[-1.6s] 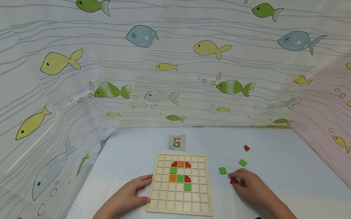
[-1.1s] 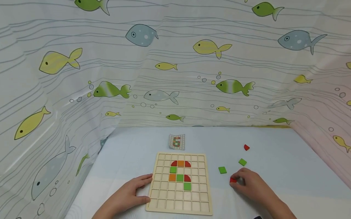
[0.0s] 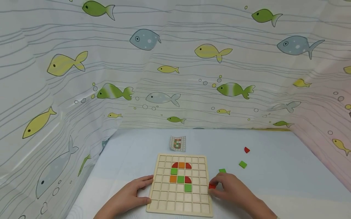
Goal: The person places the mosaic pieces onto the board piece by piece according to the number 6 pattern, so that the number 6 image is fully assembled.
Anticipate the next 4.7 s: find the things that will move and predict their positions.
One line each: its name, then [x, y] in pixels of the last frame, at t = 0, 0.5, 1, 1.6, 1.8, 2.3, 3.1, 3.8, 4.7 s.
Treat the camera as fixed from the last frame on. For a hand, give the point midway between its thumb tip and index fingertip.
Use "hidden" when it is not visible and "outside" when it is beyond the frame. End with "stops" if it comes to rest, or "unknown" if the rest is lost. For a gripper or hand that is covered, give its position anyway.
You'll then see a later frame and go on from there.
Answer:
red quarter-circle mosaic piece: [212, 187] [201, 191] [192, 196] [187, 196] stops
right hand: [206, 191] [196, 197] [187, 201] [181, 200] [182, 200] [185, 197] [205, 180] [219, 173] [218, 175]

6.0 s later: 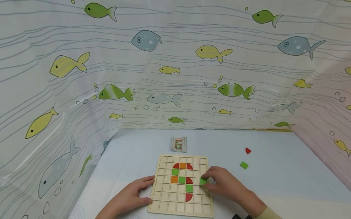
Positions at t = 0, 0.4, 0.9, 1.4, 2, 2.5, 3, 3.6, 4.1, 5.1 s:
green square mosaic piece: [203, 181] [197, 185] [190, 191] [183, 196] stops
right hand: [200, 184] [193, 189] [186, 193] [179, 199] [176, 201] [175, 199] [180, 195] [200, 180] [218, 165] [244, 154]

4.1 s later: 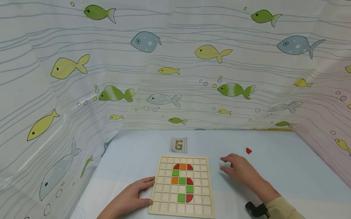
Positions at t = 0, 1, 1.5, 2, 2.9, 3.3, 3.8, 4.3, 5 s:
red quarter-circle mosaic piece: [249, 151] [249, 151] [248, 150] [247, 150] [222, 156] [211, 163] [200, 170] [190, 177] [181, 187]
right hand: [218, 165] [244, 154] [246, 153] [244, 154] [218, 159] [206, 166] [196, 174] [187, 180] [176, 190]

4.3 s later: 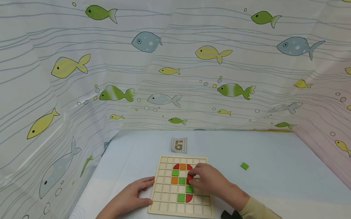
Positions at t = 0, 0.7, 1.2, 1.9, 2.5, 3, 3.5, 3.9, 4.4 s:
red quarter-circle mosaic piece: [190, 177] [180, 187] [174, 194] [174, 197] stops
right hand: [186, 180] [176, 190] [170, 199] [168, 201] [170, 200] [185, 189] [205, 179] [216, 173] [230, 166]

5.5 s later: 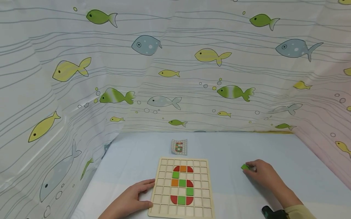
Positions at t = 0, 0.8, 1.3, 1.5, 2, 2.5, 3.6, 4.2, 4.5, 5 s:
green square mosaic piece: [245, 167] [243, 167] [235, 165] [230, 166] [217, 170] [203, 175] [184, 184] [177, 189] [176, 190] [174, 191]
right hand: [243, 170] [242, 170] [233, 169] [228, 170] [214, 173] [200, 178] [180, 187] [172, 191] [171, 193] [169, 194]

